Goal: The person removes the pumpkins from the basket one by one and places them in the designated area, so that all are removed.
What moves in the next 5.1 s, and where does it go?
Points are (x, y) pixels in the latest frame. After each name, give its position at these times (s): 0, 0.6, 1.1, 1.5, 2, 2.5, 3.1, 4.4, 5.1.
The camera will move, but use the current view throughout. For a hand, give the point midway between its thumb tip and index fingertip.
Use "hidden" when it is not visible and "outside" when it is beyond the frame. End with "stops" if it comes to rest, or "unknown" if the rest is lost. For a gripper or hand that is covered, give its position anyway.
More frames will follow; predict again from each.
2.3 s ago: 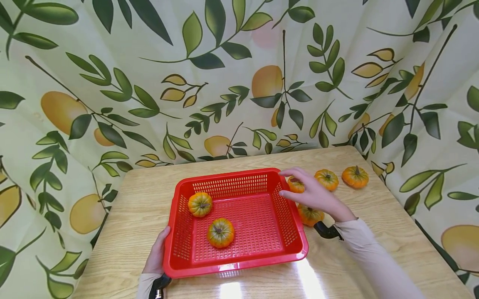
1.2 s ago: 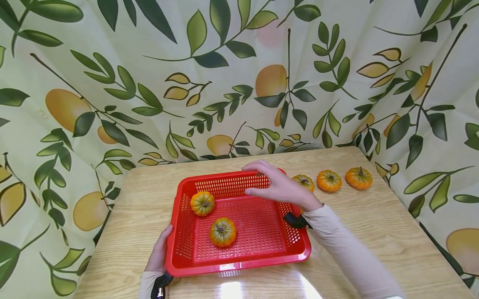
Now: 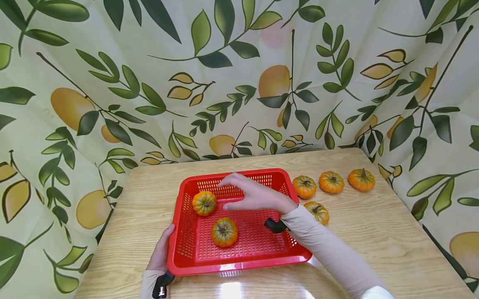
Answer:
right hand: (222, 199) (219, 212) (218, 224) (220, 229) (220, 233) (221, 235) (221, 236) stops

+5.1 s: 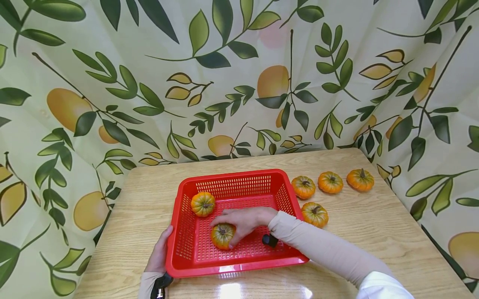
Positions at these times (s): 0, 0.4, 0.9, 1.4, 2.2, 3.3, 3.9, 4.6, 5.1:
small orange and green pumpkin: (223, 235) (223, 232) (224, 224) (224, 216) (229, 212) (235, 206) (243, 203) (254, 196) (263, 189)
right hand: (221, 240) (221, 236) (221, 226) (221, 219) (225, 217) (228, 212) (235, 207) (247, 198) (256, 190)

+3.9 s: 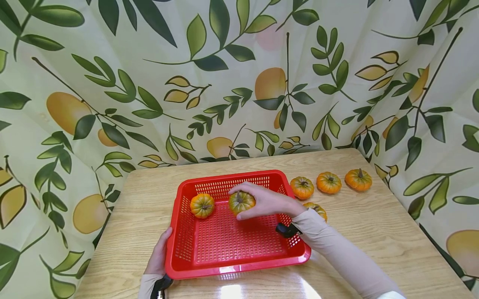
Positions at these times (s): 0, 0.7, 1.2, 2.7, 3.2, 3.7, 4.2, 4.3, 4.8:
small orange and green pumpkin: (242, 203) (253, 196) (261, 189) (293, 183) (302, 184) (316, 182) (326, 183) (328, 183) (335, 183)
right hand: (234, 208) (246, 199) (254, 190) (288, 181) (298, 182) (312, 181) (321, 183) (322, 182) (331, 182)

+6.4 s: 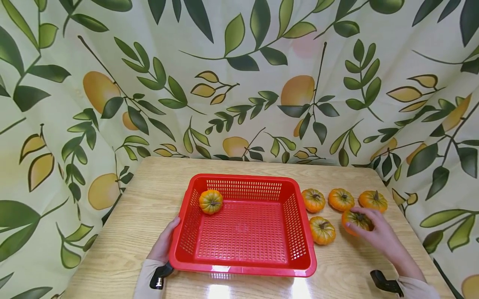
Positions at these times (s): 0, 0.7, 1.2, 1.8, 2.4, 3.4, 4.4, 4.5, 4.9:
right hand: (354, 219) (352, 222) (353, 221) (353, 223) (357, 215) (334, 176) (280, 163) (276, 163) (260, 164)

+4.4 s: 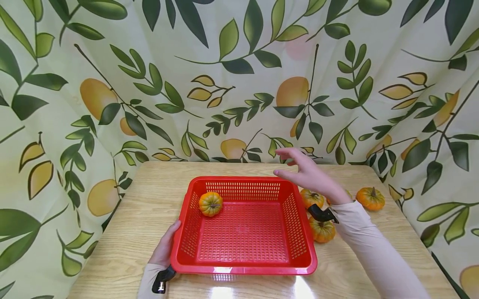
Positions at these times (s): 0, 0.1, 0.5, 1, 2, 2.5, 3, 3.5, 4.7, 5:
small orange and green pumpkin: (210, 203) (210, 203) (210, 203) (210, 203) (210, 203) (209, 203) (209, 207) (209, 215) (209, 220) (209, 220)
right hand: (278, 163) (274, 163) (258, 164) (234, 169) (204, 194) (202, 205) (203, 212) (204, 219) (204, 227) (204, 226)

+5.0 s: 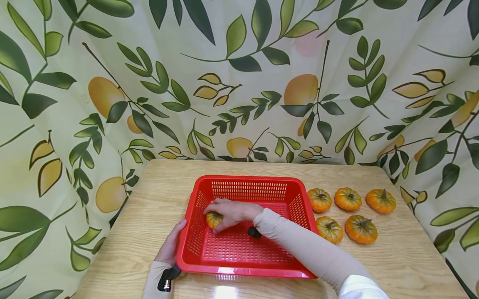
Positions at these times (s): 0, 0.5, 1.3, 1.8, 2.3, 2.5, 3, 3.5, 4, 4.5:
small orange and green pumpkin: (215, 219) (214, 220) (218, 214) (226, 204) (231, 198) (235, 195) (244, 191) (257, 189) (271, 189) (281, 184)
right hand: (209, 226) (209, 227) (214, 220) (221, 207) (225, 201) (229, 199) (237, 195) (251, 191) (264, 193) (275, 185)

